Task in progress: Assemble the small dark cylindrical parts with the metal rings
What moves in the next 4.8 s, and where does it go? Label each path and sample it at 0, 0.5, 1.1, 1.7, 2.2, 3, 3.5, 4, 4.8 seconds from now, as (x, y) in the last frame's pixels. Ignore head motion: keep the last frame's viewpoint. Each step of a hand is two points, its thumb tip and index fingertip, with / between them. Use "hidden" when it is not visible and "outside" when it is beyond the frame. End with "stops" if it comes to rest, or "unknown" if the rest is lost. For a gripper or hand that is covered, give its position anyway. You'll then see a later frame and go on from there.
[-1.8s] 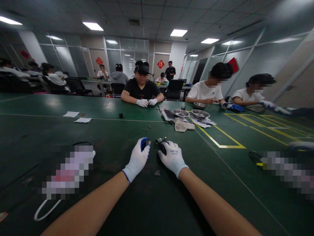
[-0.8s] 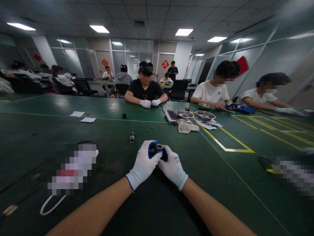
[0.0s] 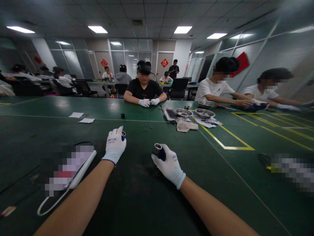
dark cylindrical housing with metal ring: (159, 151) (158, 151) (158, 151) (158, 152) (159, 151) (173, 146) (167, 148) (164, 150) (146, 151)
short dark tool with metal tip: (123, 135) (131, 141) (133, 134) (138, 116) (134, 108) hidden hidden hidden hidden
bunch of small metal rings: (147, 128) (147, 128) (147, 128) (149, 125) hidden hidden (155, 168) stops
left hand: (123, 137)/(123, 127) (129, 143)/(133, 134) (135, 142)/(133, 138) (146, 128)/(143, 123) (156, 137)/(155, 132) (158, 168)/(163, 164) (148, 154)/(153, 148) (153, 153)/(155, 144) (152, 153)/(150, 145)
right hand: (153, 155)/(154, 150) (152, 156)/(153, 149) (152, 156)/(153, 149) (151, 156)/(152, 151) (154, 155)/(154, 149) (167, 146)/(168, 144) (162, 150)/(162, 147) (160, 154)/(159, 149) (154, 160)/(158, 147)

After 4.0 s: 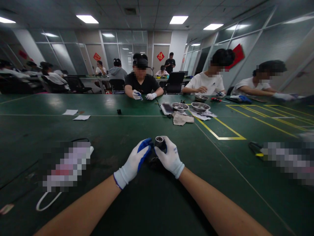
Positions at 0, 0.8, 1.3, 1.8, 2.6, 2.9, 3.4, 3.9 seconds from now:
dark cylindrical housing with metal ring: (160, 144) (143, 145) stops
left hand: (150, 146)/(151, 138) (149, 147)/(146, 139) stops
right hand: (156, 147)/(156, 142) (152, 153)/(155, 141) (155, 152)/(157, 142) (155, 152)/(158, 142) (188, 141)/(186, 136) (205, 138)/(204, 134) unknown

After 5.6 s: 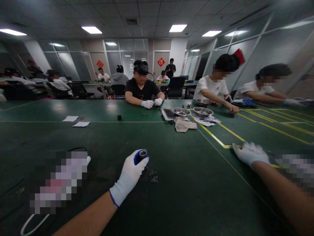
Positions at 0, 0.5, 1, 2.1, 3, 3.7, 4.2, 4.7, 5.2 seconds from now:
short dark tool with metal tip: hidden hidden (146, 166) (132, 177) (129, 179) (132, 177) (133, 181) (152, 162) (154, 157)
left hand: (148, 157)/(147, 151) (152, 161)/(150, 154) (148, 157)/(146, 147) (155, 164)/(153, 157) (153, 162)/(152, 154) (151, 158)/(151, 156) (152, 163)/(153, 158) (150, 160)/(150, 153) (150, 160)/(150, 155)

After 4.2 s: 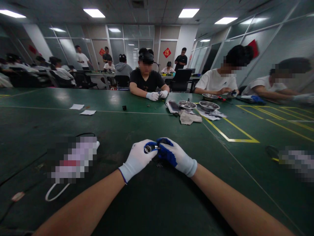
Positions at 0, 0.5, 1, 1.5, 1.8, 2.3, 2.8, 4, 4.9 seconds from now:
dark cylindrical housing with metal ring: (148, 149) (146, 147) (147, 148) (147, 148) (147, 148) (148, 149) (148, 149) (159, 144) (170, 139)
short dark tool with metal tip: (160, 146) (166, 141) (165, 139) (166, 117) (166, 117) (166, 117) (166, 117) hidden hidden
left hand: (157, 150)/(157, 145) (155, 147)/(155, 142) (155, 148)/(155, 143) (156, 148)/(156, 143) (156, 148)/(156, 144) (156, 149)/(156, 144) (157, 149)/(157, 144) (152, 147)/(155, 134) (155, 162)/(157, 158)
right hand: (159, 144)/(158, 142) (162, 143)/(162, 140) (166, 142)/(166, 142) (160, 143)/(161, 140) (159, 144)/(161, 140) (160, 148)/(164, 151) (158, 150)/(160, 141) (155, 147)/(157, 141) (164, 139)/(166, 136)

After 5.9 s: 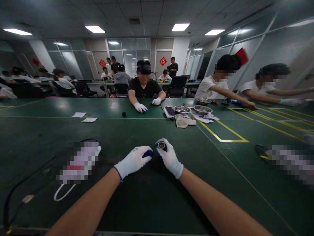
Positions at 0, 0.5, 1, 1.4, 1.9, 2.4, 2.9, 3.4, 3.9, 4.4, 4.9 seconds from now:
dark cylindrical housing with metal ring: (162, 146) (159, 150) (158, 155) (157, 159) (157, 160) (159, 160) (162, 151) (163, 150) (164, 151) stops
left hand: (151, 158)/(153, 155) (152, 150)/(155, 145) (156, 156)/(159, 157) (154, 159)/(155, 161) (154, 160)/(155, 162) (156, 160)/(157, 163) (151, 149)/(154, 148) (152, 150)/(156, 148) (154, 152)/(156, 151) (154, 152)/(156, 150) (156, 151)/(156, 148)
right hand: (158, 149)/(157, 145) (157, 155)/(156, 151) (152, 157)/(154, 157) (151, 160)/(152, 161) (151, 162)/(152, 162) (152, 162)/(152, 162) (153, 151)/(154, 152) (153, 148)/(156, 153) (152, 150)/(156, 154) (153, 149)/(157, 154) (155, 148)/(157, 153)

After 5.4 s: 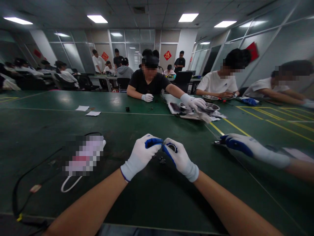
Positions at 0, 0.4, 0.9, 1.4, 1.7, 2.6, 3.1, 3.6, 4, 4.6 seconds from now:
dark cylindrical housing with metal ring: (171, 148) (166, 148) (164, 150) (161, 148) (163, 149) (161, 148) (162, 150) (162, 147) (169, 145) (169, 144)
left hand: (161, 145)/(162, 143) (162, 148)/(162, 145) (161, 148)/(161, 148) (161, 149)/(160, 147) (162, 148)/(160, 148) (163, 148)/(161, 146) (162, 149)/(161, 148) (161, 148)/(159, 143) (154, 147)/(156, 145) (151, 153)/(152, 151)
right hand: (161, 145)/(164, 151) (160, 152)/(160, 147) (159, 153)/(158, 145) (160, 154)/(157, 144) (162, 153)/(158, 144) (162, 152)/(156, 141) (158, 154)/(156, 140) (159, 152)/(161, 134) (163, 145)/(163, 139) (162, 143)/(163, 140)

